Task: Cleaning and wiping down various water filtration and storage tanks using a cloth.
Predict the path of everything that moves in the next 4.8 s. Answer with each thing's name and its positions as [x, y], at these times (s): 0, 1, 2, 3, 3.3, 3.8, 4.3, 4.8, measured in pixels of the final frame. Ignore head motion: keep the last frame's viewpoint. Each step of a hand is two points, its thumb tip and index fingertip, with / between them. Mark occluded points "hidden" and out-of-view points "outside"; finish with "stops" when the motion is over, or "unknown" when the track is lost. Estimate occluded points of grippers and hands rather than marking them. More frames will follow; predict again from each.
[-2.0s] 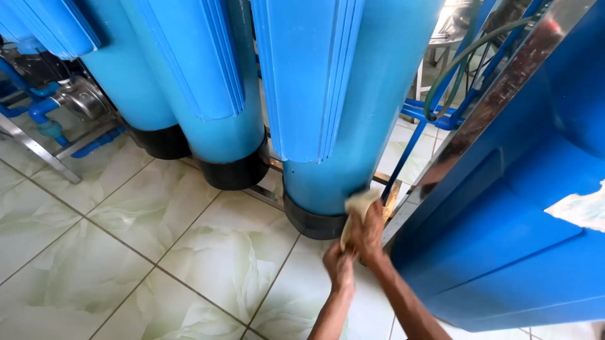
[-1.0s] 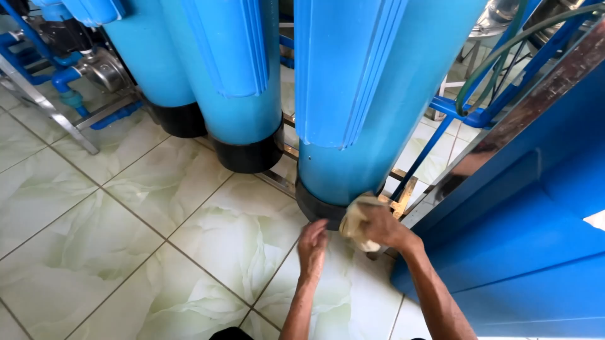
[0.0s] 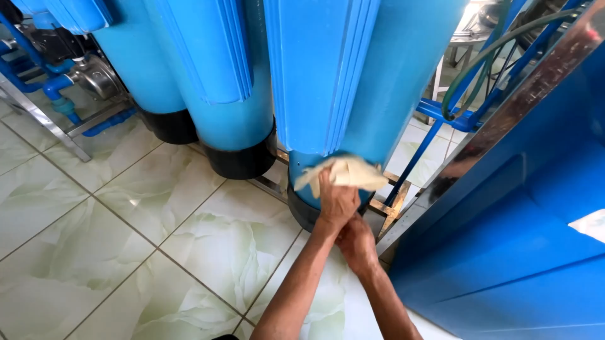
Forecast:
beige cleaning cloth: [344, 174] [290, 197] [308, 189] [302, 121] [312, 154] [388, 135] [322, 204] [413, 54]
left hand: [356, 184]/[356, 175] [296, 208]/[297, 196] [307, 191]/[301, 177] [334, 149]/[330, 121] [335, 175]/[343, 160] [377, 169]/[380, 159] [330, 229]/[337, 213] [406, 100]/[410, 80]
right hand: [349, 216]/[339, 210] [308, 263]/[302, 261] [342, 220]/[343, 213] [345, 227]/[340, 221] [351, 238]/[346, 231] [384, 193]/[389, 181] [346, 210]/[347, 202] [415, 67]/[450, 41]

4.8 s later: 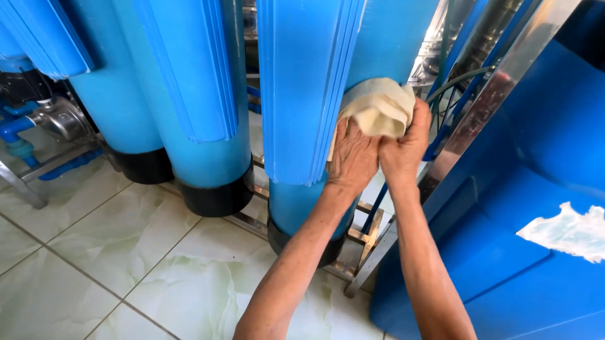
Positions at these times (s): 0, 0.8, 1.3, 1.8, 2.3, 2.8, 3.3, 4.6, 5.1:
beige cleaning cloth: [378, 107] [362, 155] [337, 183] [339, 192] [354, 119] [305, 265] [346, 246] [331, 252] [340, 222]
left hand: [377, 146]/[378, 128] [368, 187]/[378, 161] [348, 201]/[355, 180] [360, 213]/[362, 193] [367, 164]/[367, 136] [302, 275]/[307, 259] [329, 275]/[337, 272] [305, 269]/[312, 262] [294, 278]/[296, 271]
right hand: [381, 119]/[408, 98] [359, 159]/[385, 145] [340, 184]/[360, 167] [366, 199]/[371, 189] [378, 137]/[375, 111] [314, 270]/[318, 256] [357, 243]/[356, 239] [331, 255]/[338, 243] [341, 218]/[349, 208]

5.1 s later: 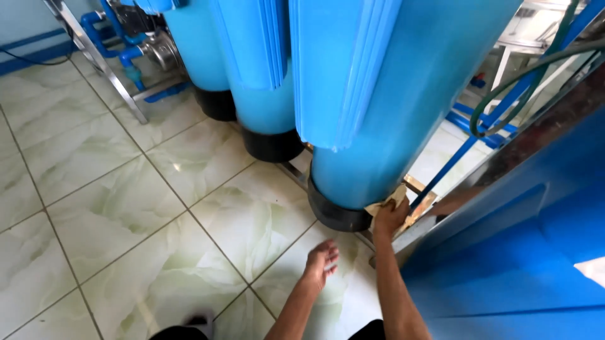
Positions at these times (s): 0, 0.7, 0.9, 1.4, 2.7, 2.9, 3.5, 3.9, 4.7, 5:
beige cleaning cloth: [389, 200] [284, 195] [299, 149] [311, 168] [349, 198] [363, 212] [309, 165] [383, 218] [283, 139] [303, 131]
left hand: [328, 244]/[332, 237] [281, 195]/[287, 192] [292, 146]/[283, 138] [308, 175]/[309, 160] [338, 204]/[343, 206] [352, 221]/[361, 209] [302, 179]/[300, 167] [370, 213]/[372, 216] [278, 145]/[283, 146] [301, 139]/[305, 150]
right hand: [392, 196]/[405, 187] [287, 218]/[299, 198] [303, 242]/[307, 231] [314, 231]/[315, 225] [341, 208]/[349, 204] [356, 217]/[369, 214] [312, 172]/[316, 172] [387, 230]/[390, 232] [287, 150]/[293, 144] [296, 144]/[300, 140]

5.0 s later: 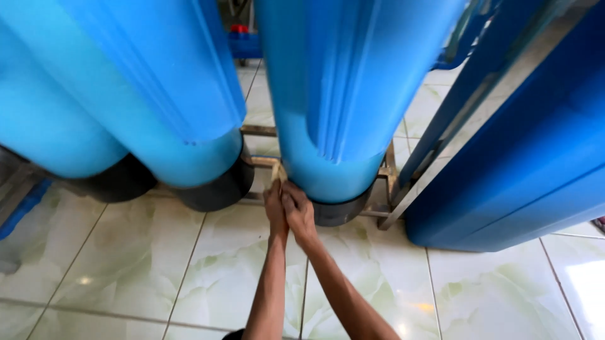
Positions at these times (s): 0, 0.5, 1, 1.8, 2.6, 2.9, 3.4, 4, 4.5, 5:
beige cleaning cloth: [279, 175] [373, 223] [397, 152] [396, 185] [469, 158] [410, 219] [495, 114] [412, 245] outside [450, 168]
left hand: [279, 183]/[288, 192] [368, 240]/[365, 225] [366, 242]/[359, 226] [348, 228]/[328, 205] [383, 237]/[383, 221] [403, 234]/[400, 225] [473, 162]/[467, 136] [402, 256]/[396, 249] outside [454, 200]/[445, 181]
right hand: [286, 195]/[285, 188] [374, 233]/[380, 226] [409, 147]/[412, 138] [415, 166]/[413, 162] [462, 175]/[472, 156] [410, 226]/[412, 217] [494, 130]/[506, 113] [422, 237]/[423, 225] outside [439, 176]/[446, 174]

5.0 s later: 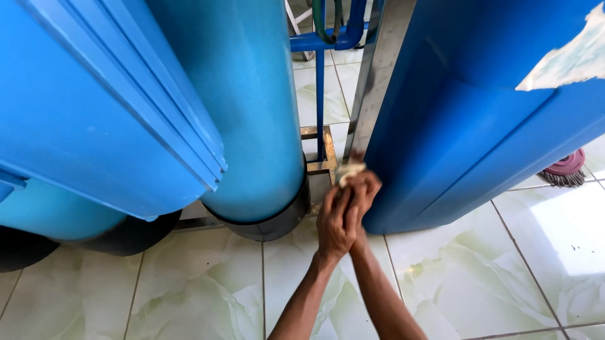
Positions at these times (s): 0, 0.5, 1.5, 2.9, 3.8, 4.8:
beige cleaning cloth: [350, 174] [380, 144] [335, 216] [317, 178] [336, 178] [341, 148]
left hand: [356, 207]/[348, 187] [369, 195]/[372, 166] [330, 220]/[322, 213] [312, 187]/[314, 180] [324, 187]/[325, 179] [329, 161]/[325, 147]
right hand: [343, 183]/[349, 180] [385, 158]/[400, 145] [341, 219]/[349, 214] [321, 190]/[325, 183] [337, 190]/[341, 184] [335, 157]/[343, 150]

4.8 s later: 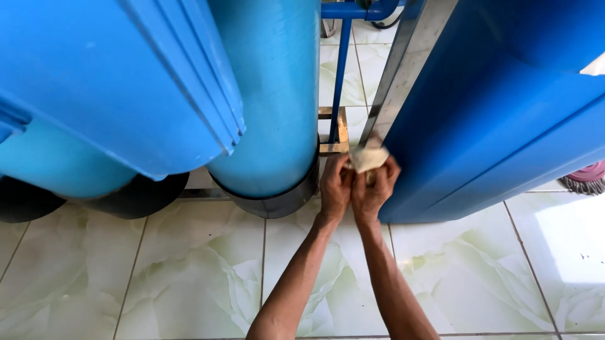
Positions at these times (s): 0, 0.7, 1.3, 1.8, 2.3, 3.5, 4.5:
beige cleaning cloth: [367, 158] outside [341, 193] [426, 59] [349, 199] [259, 239] [213, 198]
left hand: [351, 169]/[350, 155] [406, 26]/outside [338, 202]/[339, 194] [403, 105]/[405, 79] [338, 205]/[342, 200] [248, 248]/[244, 239] [199, 216]/[214, 203]
right hand: [359, 167]/[369, 160] [432, 18]/outside [347, 198]/[353, 191] [416, 88]/[435, 54] [352, 202]/[356, 192] [257, 238]/[261, 229] [216, 172]/[219, 164]

